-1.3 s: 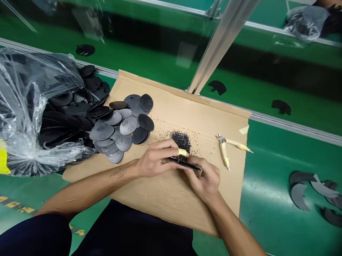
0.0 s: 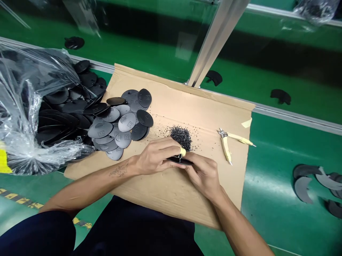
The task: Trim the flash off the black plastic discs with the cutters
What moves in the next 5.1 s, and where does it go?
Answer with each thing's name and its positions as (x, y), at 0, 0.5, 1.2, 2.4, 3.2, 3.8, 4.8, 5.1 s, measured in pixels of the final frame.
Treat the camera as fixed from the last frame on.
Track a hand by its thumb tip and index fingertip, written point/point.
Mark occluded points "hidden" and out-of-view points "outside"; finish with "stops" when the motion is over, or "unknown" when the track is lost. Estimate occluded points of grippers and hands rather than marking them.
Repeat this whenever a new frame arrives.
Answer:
yellow-handled cutters: (229, 141) (229, 141) (229, 141) (229, 141) (208, 159) (207, 161) (211, 164) (203, 181)
black plastic disc assembly: (180, 160) (184, 160) (179, 156) (176, 148) (181, 153) (180, 154) (184, 158) (182, 165)
left hand: (188, 165)/(183, 156) (185, 164)/(189, 156) (189, 163)/(188, 153) (185, 155)/(187, 146) (187, 160)/(188, 151) (188, 160)/(187, 153) (185, 162)/(184, 153) (181, 157)/(191, 156)
right hand: (183, 159)/(178, 156) (183, 160)/(179, 158) (186, 158)/(184, 151) (220, 144)/(232, 134) (196, 163)/(196, 149) (196, 163)/(194, 153) (194, 164)/(197, 155) (199, 169)/(192, 167)

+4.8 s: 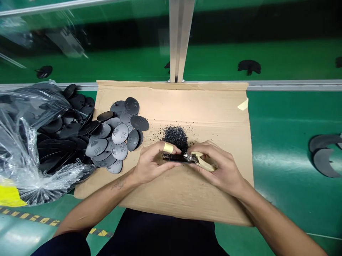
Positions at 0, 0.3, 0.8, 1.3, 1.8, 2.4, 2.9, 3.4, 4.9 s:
yellow-handled cutters: (199, 160) (194, 180) (205, 156) (198, 160) (195, 161) (195, 156) (207, 149) (220, 162) (220, 133)
black plastic disc assembly: (177, 158) (177, 166) (177, 161) (180, 163) (181, 167) (181, 161) (175, 150) (202, 183) hidden
left hand: (179, 162)/(175, 153) (176, 157)/(185, 154) (174, 155)/(180, 150) (179, 163)/(182, 155) (182, 167)/(184, 157) (182, 165)/(187, 155) (174, 147)/(172, 151) (175, 138)/(184, 155) (142, 70)/(142, 74)
right hand: (189, 162)/(189, 153) (195, 166)/(187, 166) (201, 152)/(194, 145) (194, 156)/(188, 149) (194, 155)/(189, 151) (200, 149)/(192, 145) (198, 148)/(194, 138) (202, 155)/(203, 153) (212, 138)/(213, 124)

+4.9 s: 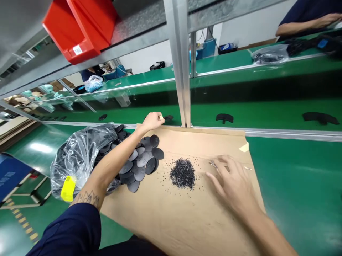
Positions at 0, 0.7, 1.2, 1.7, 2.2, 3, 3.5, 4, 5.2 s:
curved black plastic piece: (169, 118) (204, 177) (198, 182) (195, 180) (197, 179) (193, 181) (193, 183) (191, 184) (185, 184)
black oval plastic disc: (157, 153) (157, 153) (186, 176) (186, 179) (182, 174) (182, 176) (186, 181) (187, 183) (184, 187)
left hand: (163, 121)/(162, 123) (152, 154)/(159, 147) (185, 176)/(187, 166) (184, 179)/(185, 167) (181, 173)/(180, 164) (181, 174)/(183, 161) (184, 180)/(190, 166) (185, 181)/(190, 167) (186, 187)/(190, 178)
right hand: (209, 171)/(210, 160) (196, 177)/(196, 170) (193, 180)/(194, 176) (190, 181)/(193, 180) (192, 177)/(195, 177) (190, 179)/(194, 183) (187, 181)/(192, 185) (187, 181)/(193, 187) (190, 191)/(183, 183)

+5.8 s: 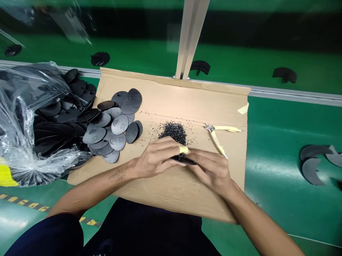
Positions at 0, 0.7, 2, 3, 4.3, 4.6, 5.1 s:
yellow-handled cutters: (217, 133) (217, 133) (202, 154) (202, 150) (204, 168) (216, 166) (204, 156)
curved black plastic piece: (185, 160) (184, 163) (178, 152) (175, 154) (182, 155) (184, 155) (185, 159)
black oval plastic disc: (180, 158) (179, 162) (173, 151) (171, 154) (178, 152) (179, 153) (181, 157)
left hand: (186, 162)/(195, 152) (188, 165)/(190, 157) (183, 155)/(188, 146) (182, 155)/(188, 146) (169, 147)/(183, 146) (173, 149)/(186, 146) (179, 153)/(189, 149)
right hand: (187, 162)/(180, 154) (188, 164)/(181, 157) (196, 157)/(194, 146) (196, 152)/(193, 141) (196, 159)/(195, 155) (202, 157)/(202, 152) (198, 153)/(195, 146)

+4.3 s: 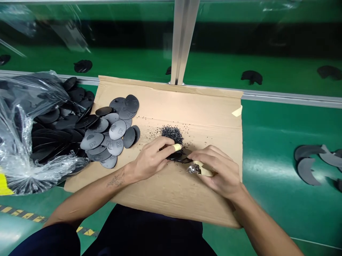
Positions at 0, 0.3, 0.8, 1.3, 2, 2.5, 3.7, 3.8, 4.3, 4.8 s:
yellow-handled cutters: (200, 169) (211, 167) (200, 157) (196, 159) (196, 155) (204, 138) (209, 138) stops
curved black plastic piece: (179, 157) (181, 157) (182, 162) (181, 164) (179, 159) (169, 143) (125, 70) stops
black oval plastic disc: (175, 155) (176, 155) (178, 160) (176, 162) (174, 159) (166, 141) (124, 70) stops
curved black plastic piece: (168, 70) (168, 70) (168, 70) (168, 70) (168, 70) (168, 70) (166, 73) (166, 71) (188, 121) (204, 147)
left hand: (166, 150)/(180, 149) (169, 152)/(182, 148) (175, 155)/(184, 152) (176, 158)/(184, 153) (181, 163)/(187, 154) (164, 132)/(172, 134) (166, 73)/(161, 67) (167, 72)/(162, 67) (172, 119)/(166, 119) (137, 102)/(131, 94)
right hand: (192, 161)/(190, 157) (197, 159)/(197, 153) (194, 155)/(191, 148) (193, 155)/(188, 148) (195, 151)/(188, 146) (196, 141)/(199, 134) (205, 140)/(206, 137) (205, 140)/(206, 137) (198, 147)/(197, 131) (201, 148)/(194, 136)

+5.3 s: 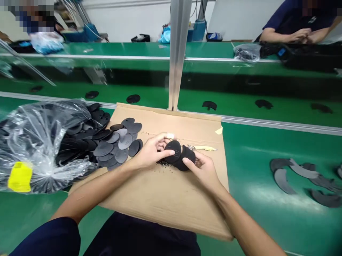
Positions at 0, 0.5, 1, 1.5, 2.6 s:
curved black plastic piece: (186, 157) (180, 162) (179, 163) (178, 162) (176, 168)
black oval plastic disc: (172, 151) (168, 156) (168, 157) (167, 158) (168, 164)
left hand: (174, 149)/(174, 139) (171, 158)/(176, 145) (172, 158)/(178, 147) (175, 161)/(175, 157) (173, 166)/(179, 160)
right hand: (182, 157)/(180, 153) (175, 161)/(181, 166) (174, 161)/(181, 165) (176, 163)/(177, 164) (177, 168)/(173, 169)

